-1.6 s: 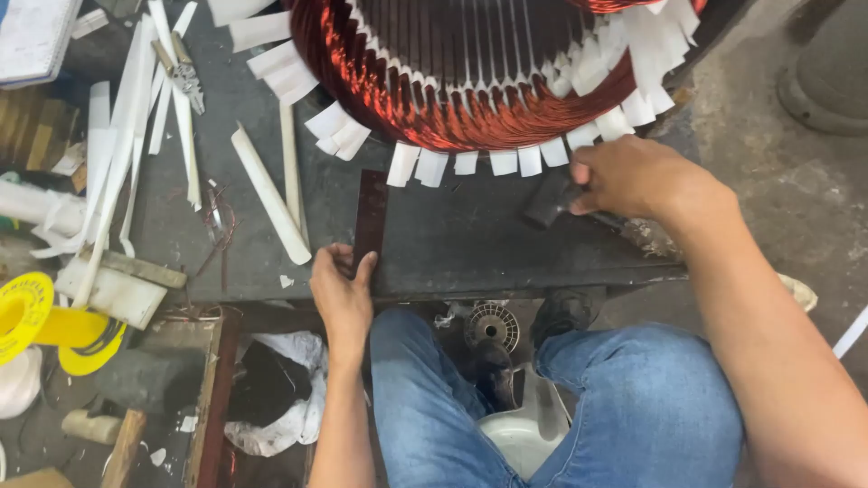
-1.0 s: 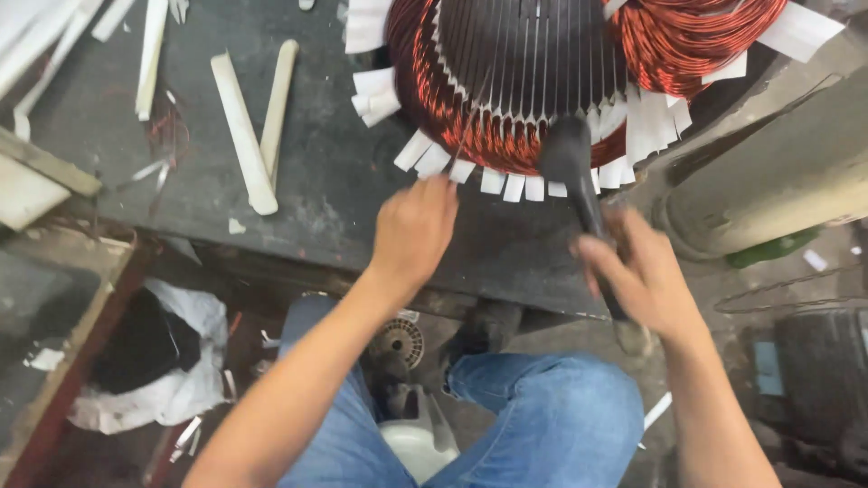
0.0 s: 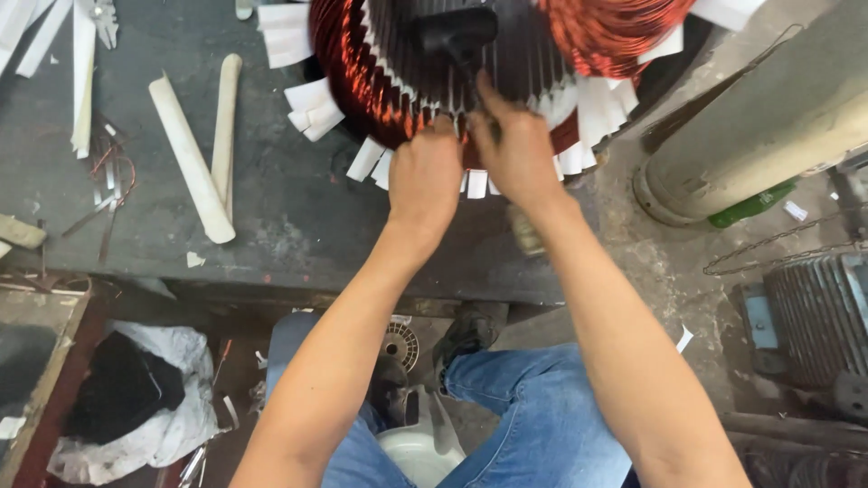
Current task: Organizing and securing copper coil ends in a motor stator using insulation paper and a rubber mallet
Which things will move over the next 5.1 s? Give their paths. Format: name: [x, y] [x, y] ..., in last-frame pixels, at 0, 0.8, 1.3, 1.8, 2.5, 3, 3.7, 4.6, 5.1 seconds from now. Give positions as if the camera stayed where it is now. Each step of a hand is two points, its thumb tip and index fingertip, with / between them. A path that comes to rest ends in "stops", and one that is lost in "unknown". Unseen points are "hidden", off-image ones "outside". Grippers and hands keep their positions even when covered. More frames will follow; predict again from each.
black rubber mallet: [481, 102] [505, 94] [509, 104] [500, 122] [493, 119] [537, 258] [530, 245] stops
flat dark brown strip tool: [445, 108] [442, 124] [444, 120] [440, 115] [437, 113] [403, 264] [385, 226] stops
thin slot wedge strip: hidden hidden hidden hidden hidden hidden hidden [265, 214] [404, 200]
left hand: [440, 137]/[440, 143] [446, 164]/[442, 165] [432, 161]/[441, 163] [438, 156]/[436, 157] [437, 153]/[436, 153] [374, 277]/[356, 289] [71, 200]/[72, 198] [265, 228]/[270, 227] [410, 213]/[408, 212]
right hand: [473, 115]/[480, 72] [493, 98]/[500, 53] [499, 107]/[512, 63] [490, 120]/[493, 86] [486, 127]/[490, 85] [549, 288]/[533, 244] [412, 328]/[399, 312] [376, 259]/[357, 241] [405, 199]/[409, 185]

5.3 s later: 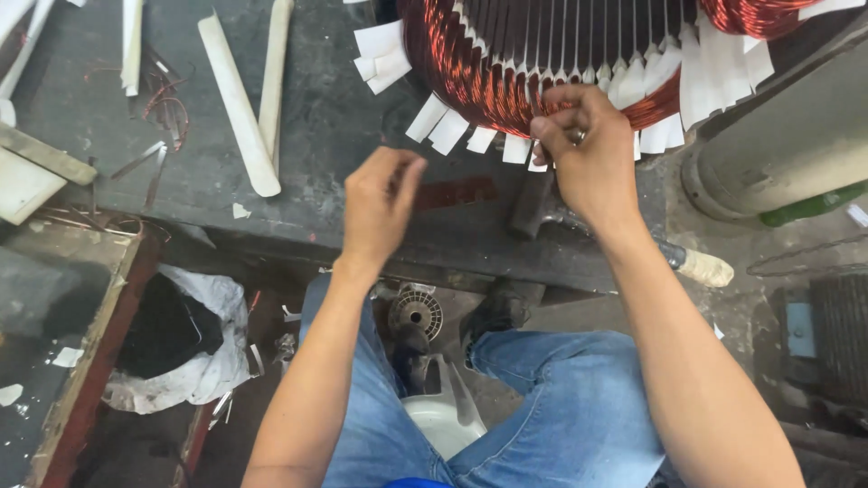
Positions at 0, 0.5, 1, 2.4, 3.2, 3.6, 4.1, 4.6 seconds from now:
thin slot wedge strip: [538, 108] [510, 81] [506, 80] hidden hidden hidden hidden hidden
left hand: [422, 162]/[421, 167] [388, 167]/[391, 178] [386, 165]/[390, 177] [384, 165]/[389, 177] [386, 168]/[390, 181] [389, 168]/[391, 180] [408, 179]/[404, 183] [440, 215]/[422, 212]
right hand: [536, 122]/[545, 101] [504, 91]/[509, 74] [507, 90]/[508, 71] [513, 74]/[518, 95] [509, 82]/[512, 91] [506, 85]/[511, 103] [490, 89]/[514, 114] [560, 235]/[576, 208]

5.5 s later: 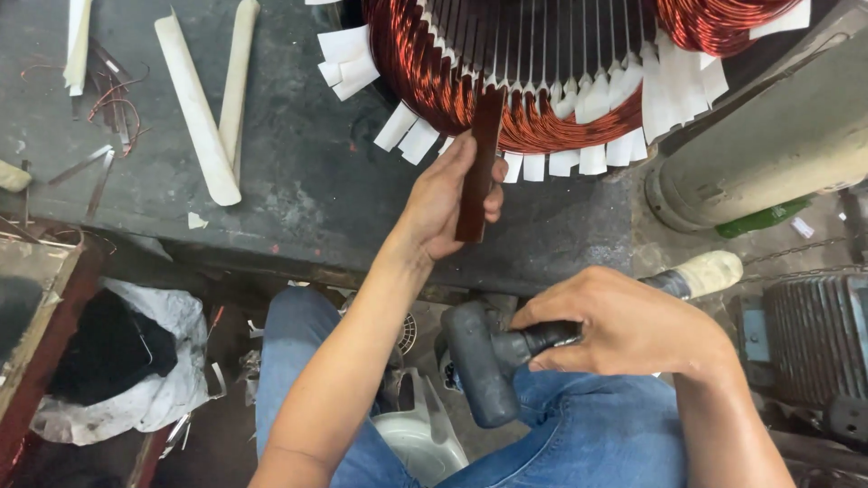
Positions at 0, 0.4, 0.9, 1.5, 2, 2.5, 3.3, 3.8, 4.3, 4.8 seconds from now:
black rubber mallet: [563, 332] [566, 335] [549, 337] [550, 284] [548, 300] [547, 284] [543, 301] [545, 308] [551, 302] [553, 273]
flat dark brown strip tool: [480, 163] [484, 167] [483, 165] [489, 149] [490, 148] [490, 145] [493, 136] [493, 133] stops
left hand: [472, 140]/[493, 138] [477, 148]/[494, 141] [478, 139]/[500, 128] [482, 121]/[502, 112] [479, 125]/[502, 117] [480, 117]/[498, 116] [483, 112]/[505, 117] [484, 109]/[506, 115] [484, 111]/[515, 113] [485, 105]/[516, 110]
right hand: [529, 376]/[512, 327] [533, 375]/[517, 328] [519, 376]/[499, 327] [521, 300]/[511, 269] [522, 327]/[510, 293] [520, 309]/[513, 273] [514, 327]/[502, 289] [516, 340]/[501, 302] [530, 340]/[510, 288] [532, 301]/[523, 255]

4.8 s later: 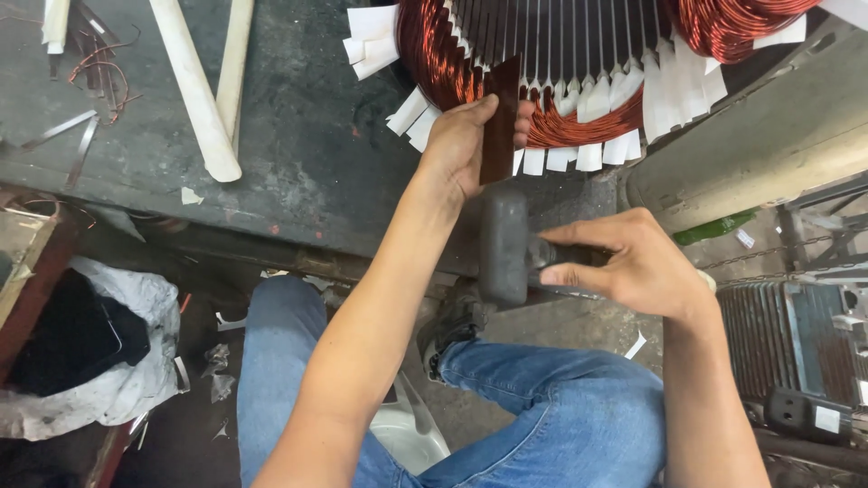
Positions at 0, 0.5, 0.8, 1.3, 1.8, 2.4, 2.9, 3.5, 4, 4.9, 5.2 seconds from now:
black rubber mallet: [570, 255] [570, 252] [572, 244] [576, 263] [571, 266] [574, 250] [577, 253] [574, 260] [569, 273] [558, 259] [557, 283]
flat dark brown strip tool: [499, 122] [499, 120] [503, 119] [503, 127] [493, 122] [496, 114] [496, 113] [482, 137] [479, 137] [477, 132] [477, 128]
left hand: [495, 98]/[524, 105] [495, 97]/[524, 103] [496, 95]/[528, 102] [495, 102]/[516, 105] [487, 101]/[511, 101] [488, 92]/[518, 94] [489, 91]/[518, 93] [475, 114]/[491, 107] [471, 112]/[493, 111] [473, 101]/[495, 102] [475, 99]/[497, 103]
right hand: [544, 283]/[534, 241] [543, 279]/[526, 245] [543, 266]/[542, 225] [544, 287]/[534, 254] [540, 296]/[529, 255] [545, 277]/[532, 239] [547, 279]/[535, 239] [537, 281]/[529, 249] [544, 306]/[527, 259] [530, 285]/[522, 235] [530, 308]/[509, 276]

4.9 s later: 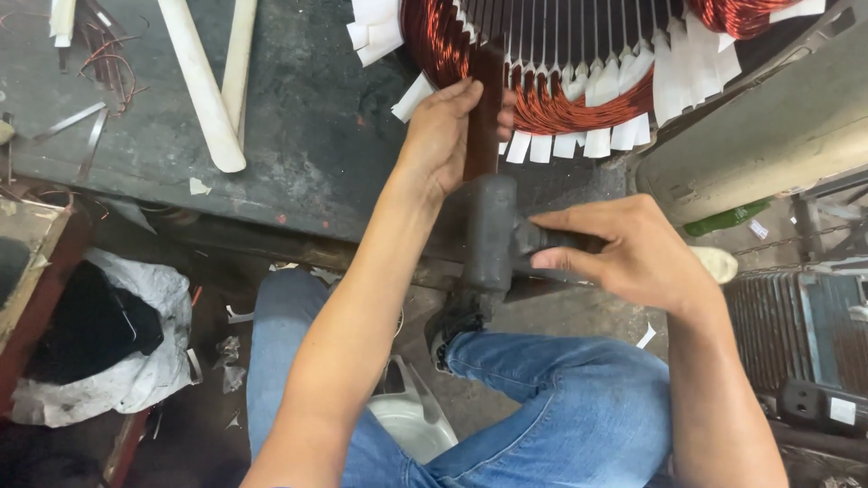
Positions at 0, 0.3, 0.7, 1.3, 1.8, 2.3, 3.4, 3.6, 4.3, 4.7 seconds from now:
black rubber mallet: [567, 244] [567, 267] [569, 280] [571, 257] [576, 227] [582, 223] [569, 218] [567, 222] [585, 220] [585, 220]
flat dark brown strip tool: [484, 118] [484, 114] [490, 102] [492, 102] [498, 97] [500, 95] [449, 210] [425, 255] [440, 244] [531, 174]
left hand: [480, 86]/[502, 87] [482, 84]/[504, 88] [484, 76]/[508, 82] [488, 76]/[511, 80] [490, 72]/[514, 77] [491, 71]/[519, 75] [442, 182]/[461, 177] [422, 223]/[437, 219] [429, 216]/[445, 219] [511, 248]/[508, 204]
right hand: [539, 270]/[531, 220] [539, 293]/[517, 261] [548, 323]/[524, 269] [546, 288]/[531, 242] [544, 252]/[538, 211] [550, 248]/[545, 209] [542, 226]/[543, 202] [544, 222]/[545, 202] [540, 220]/[538, 206] [520, 171]/[535, 207]

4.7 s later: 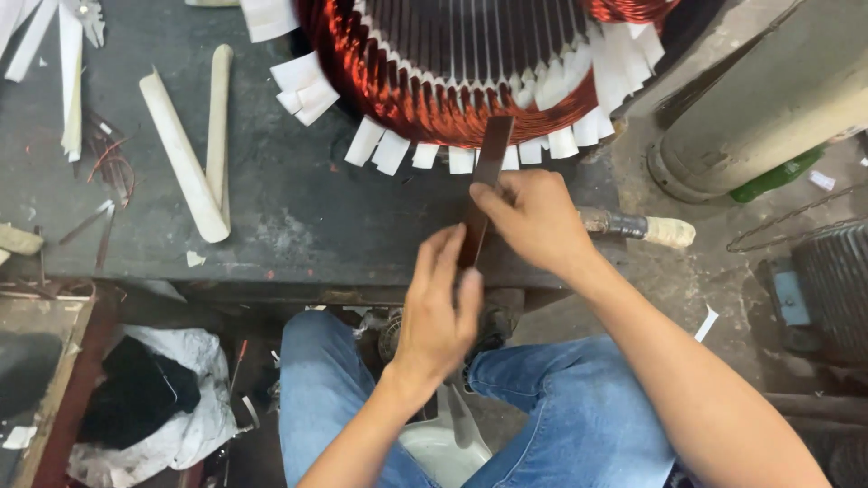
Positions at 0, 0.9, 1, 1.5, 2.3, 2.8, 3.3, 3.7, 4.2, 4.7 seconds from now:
black rubber mallet: [586, 220] [599, 215] [607, 143] [488, 78] [514, 88] [499, 115] [511, 95] [545, 112] [539, 212] [537, 202]
flat dark brown strip tool: [484, 190] [458, 63] [460, 59] [462, 72] [456, 88] [456, 92] [446, 86] [445, 137] [385, 209] [385, 209]
left hand: [471, 269]/[465, 224] [439, 113]/[450, 119] [445, 113]/[458, 127] [450, 108]/[457, 119] [453, 120]/[453, 142] [453, 123]/[454, 133] [445, 121]/[447, 134] [444, 170]/[435, 187] [340, 210]/[308, 243] [81, 229]/[89, 225]
right hand: [478, 187]/[501, 220] [588, 231]/[603, 224] [597, 173]/[613, 165] [469, 85]/[473, 33] [499, 93]/[508, 34] [491, 131]/[493, 72] [499, 112]/[513, 47] [537, 139]/[549, 67] [534, 225]/[527, 211] [523, 229]/[511, 212]

